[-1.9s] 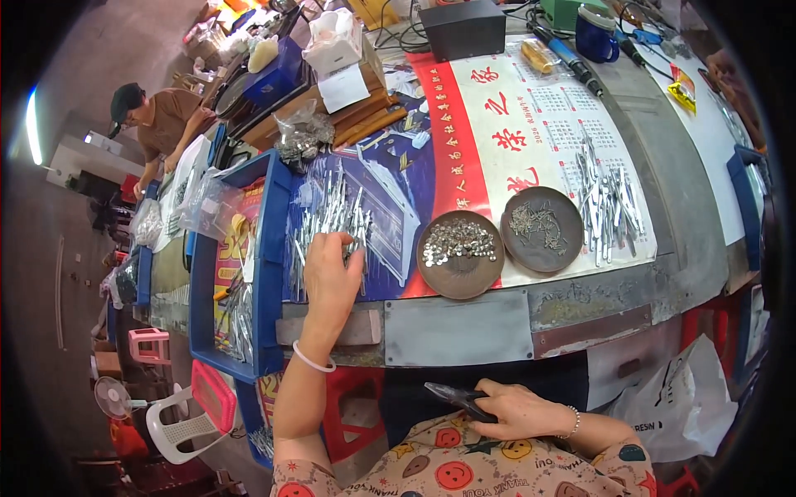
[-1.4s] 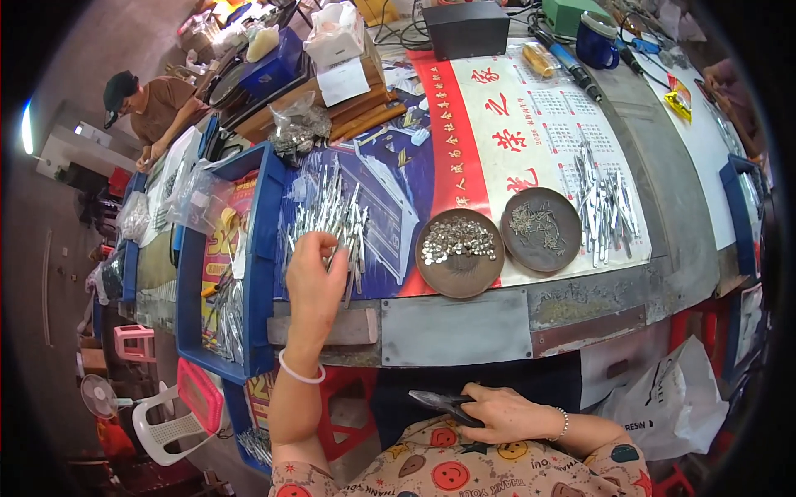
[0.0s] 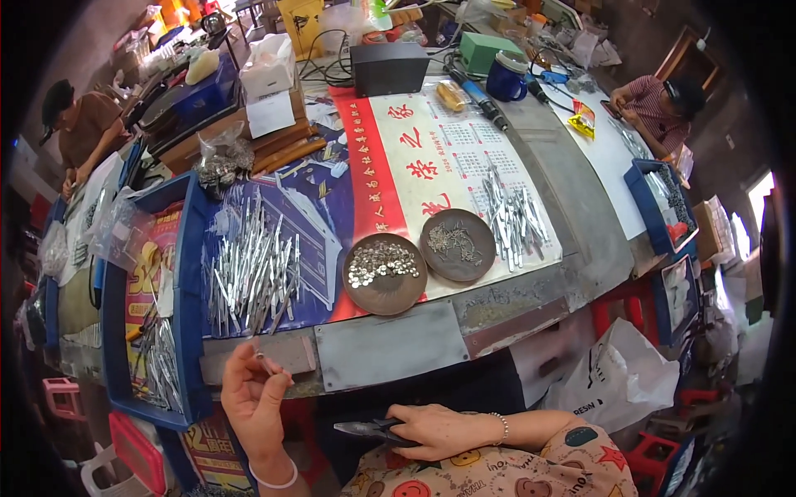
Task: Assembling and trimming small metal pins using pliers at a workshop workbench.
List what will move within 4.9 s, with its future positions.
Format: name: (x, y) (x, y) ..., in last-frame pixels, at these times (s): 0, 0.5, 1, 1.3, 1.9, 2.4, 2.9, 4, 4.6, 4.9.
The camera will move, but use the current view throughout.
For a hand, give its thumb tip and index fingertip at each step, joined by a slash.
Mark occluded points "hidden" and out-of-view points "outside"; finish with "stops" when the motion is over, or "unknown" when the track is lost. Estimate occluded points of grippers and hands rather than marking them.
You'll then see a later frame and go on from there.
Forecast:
black pliers: (376, 430) (376, 419) (369, 392) (390, 378) (355, 355) (328, 362) (358, 353) (372, 414) (379, 409) (392, 421)
slim silver metal pin: (264, 362) (263, 371) (261, 370) (293, 345) (306, 356) (283, 357) (289, 359) (323, 415) (340, 422) (338, 424)
left hand: (281, 373)/(251, 342) (273, 389)/(279, 366) (259, 377)/(265, 367) (292, 352)/(290, 345) (307, 361)/(302, 351) (303, 363)/(298, 356) (288, 368)/(289, 361) (318, 411)/(322, 412) (327, 415)/(330, 414) (322, 417)/(333, 416)
right hand: (399, 454)/(406, 439) (398, 448)/(398, 434) (382, 430)/(378, 415) (395, 420)/(386, 400) (364, 398)/(376, 370) (359, 397)/(365, 371) (371, 407)/(368, 395) (391, 432)/(389, 409) (411, 431)/(401, 415) (419, 440)/(412, 425)

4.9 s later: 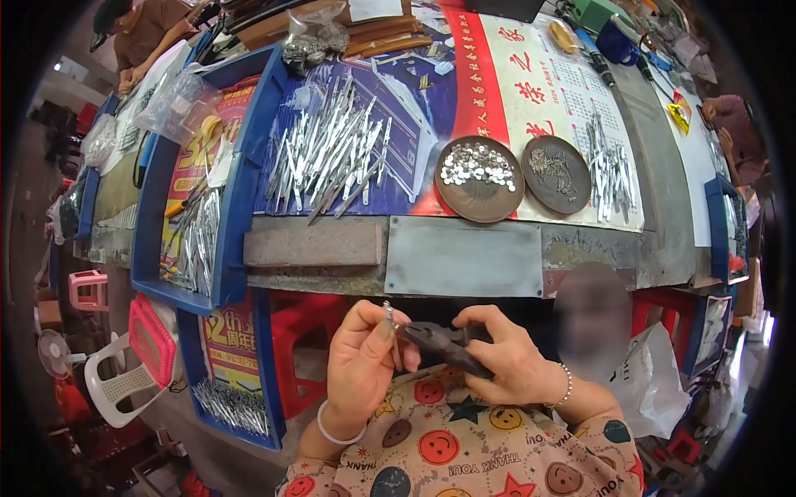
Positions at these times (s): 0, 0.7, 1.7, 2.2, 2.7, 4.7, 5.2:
slim silver metal pin: (393, 333) (388, 339) (390, 333) (394, 332) (391, 335) (362, 345) (347, 337)
left hand: (378, 321)/(390, 322) (382, 329)/(388, 330) (386, 323)/(391, 330) (389, 327)/(391, 333) (385, 326)/(389, 332) (351, 352)/(371, 331) (341, 354)/(355, 324)
right hand: (466, 374)/(467, 355) (472, 386)/(466, 355) (474, 384)/(464, 354) (483, 371)/(482, 361) (478, 378)/(473, 354) (465, 396)/(460, 387) (444, 386)/(442, 386)

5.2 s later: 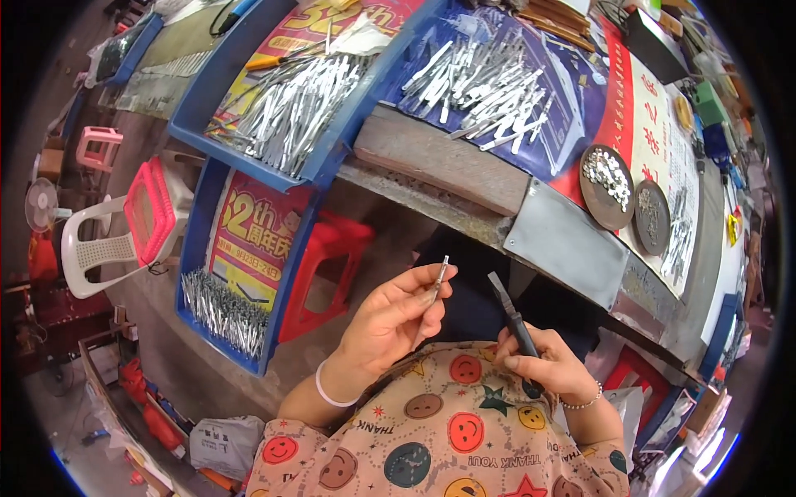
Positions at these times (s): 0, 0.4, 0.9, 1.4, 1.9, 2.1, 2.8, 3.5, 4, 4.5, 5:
black pliers: (516, 323) (509, 316) (473, 324) (444, 319) (502, 324) (505, 319) (553, 310) (593, 234) (547, 266) (552, 327) (548, 319)
slim silver metal pin: (438, 281) (320, 276) (196, 312) hidden hidden hidden hidden hidden hidden hidden hidden
slim silver metal pin: hidden hidden hidden hidden hidden (522, 73) (518, 175) (520, 199) (489, 210) (535, 288) (534, 290)
left hand: (426, 297)/(448, 269) (321, 291)/(322, 272) (196, 309)/(193, 304) (242, 279)/(241, 273) (540, 118)/(530, 106) (527, 112)/(517, 103) (511, 187)/(508, 175) (516, 202)/(515, 192) (489, 209)/(488, 211) (533, 270)/(533, 275) (537, 279)/(537, 282)
right hand: (509, 365)/(500, 364) (506, 359)/(501, 356) (473, 364)/(473, 358) (458, 358)/(450, 349) (500, 359)/(498, 350) (506, 354)/(503, 345) (537, 347)/(537, 331) (576, 280)/(602, 251) (546, 321)/(563, 311) (547, 371)/(564, 348) (547, 367)/(563, 343)

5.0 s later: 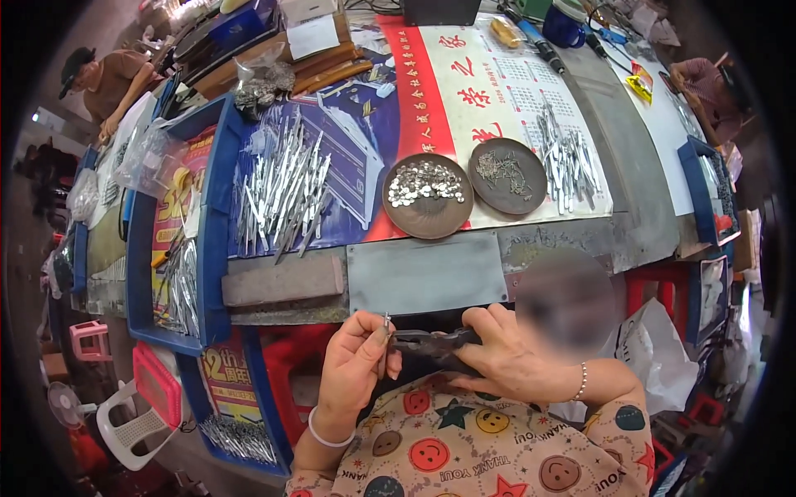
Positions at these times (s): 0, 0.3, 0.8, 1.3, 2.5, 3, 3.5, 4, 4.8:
black pliers: (438, 344) (434, 342) (435, 347) (430, 344) (434, 340) (453, 338) (443, 337) (432, 345) (425, 359)
slim silver metal pin: (384, 339) (383, 334) (373, 337) (381, 335) (365, 330) (390, 320) (385, 313) (374, 331) (373, 346)
left hand: (379, 330)/(386, 330) (380, 331)/(385, 333) (368, 326)/(373, 328) (376, 331)/(380, 333) (363, 329)/(368, 332) (387, 320)/(393, 322) (380, 317)/(387, 319) (369, 330)/(375, 331) (368, 343)/(374, 346)
right hand: (463, 383)/(466, 357) (461, 380)/(466, 356) (454, 397)/(448, 362) (457, 378)/(453, 351) (455, 375)/(466, 357) (469, 370)/(481, 355) (459, 370)/(473, 354) (447, 385)/(464, 362) (451, 389)/(438, 361)

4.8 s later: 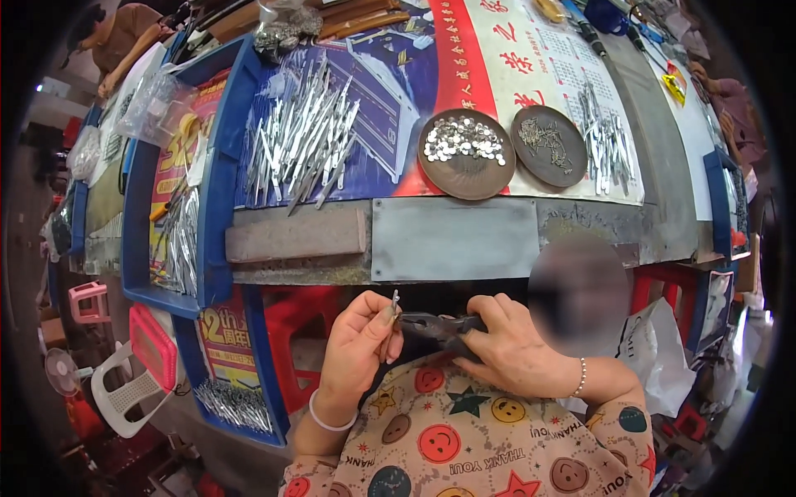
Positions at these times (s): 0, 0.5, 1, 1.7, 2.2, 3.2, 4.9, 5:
black pliers: (445, 331) (437, 325) (442, 328) (473, 315) (412, 339) (481, 333) (526, 281) (486, 268)
slim silver metal pin: (392, 313) (389, 310) (399, 311) (315, 311) (212, 407) hidden hidden hidden
slim silver metal pin: hidden hidden hidden hidden hidden (321, 228) (357, 231) (358, 230)
left hand: (386, 310)/(393, 313) (385, 305)/(389, 307) (394, 308)/(396, 311) (313, 318)/(317, 320) (214, 406)/(213, 406) (338, 219)/(339, 203) (356, 238)/(354, 229) (356, 237)/(353, 227)
right hand: (469, 366)/(460, 334) (468, 368)/(450, 321) (480, 350)/(465, 322) (486, 360)/(472, 333) (440, 369)/(425, 355) (479, 371)/(473, 357) (456, 287)/(459, 269) (449, 284)/(450, 262)

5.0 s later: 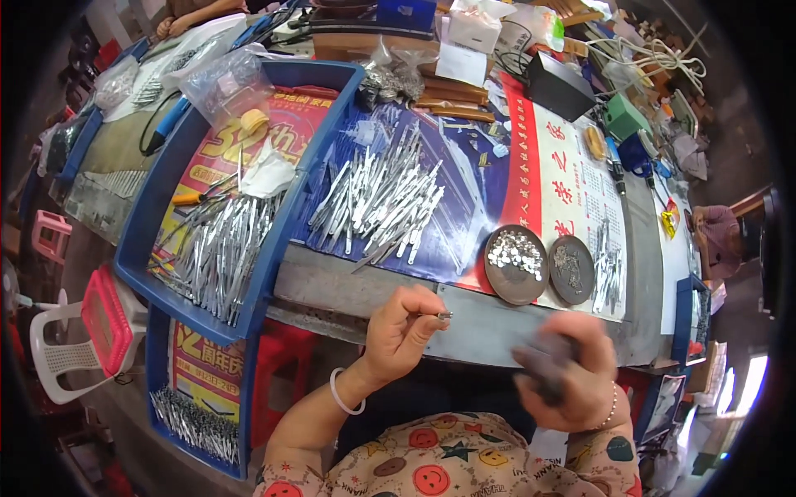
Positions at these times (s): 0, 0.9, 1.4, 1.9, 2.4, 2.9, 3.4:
black pliers: (545, 365) (477, 385) (473, 392) (468, 392) (472, 390) (466, 389) (463, 392)
slim silver metal pin: (442, 316) (428, 361) (439, 381) (442, 375) (429, 375) (435, 374) (436, 374)
left hand: (440, 322)/(436, 312) (420, 354)/(425, 360) (436, 369)/(439, 376) (441, 369)/(439, 374) stops
right hand: (511, 373)/(523, 358) (489, 423)/(494, 397) (494, 427)/(495, 402) (495, 420)/(493, 397) (488, 431)/(489, 401) (490, 422)/(495, 402) (492, 420)/(501, 410)

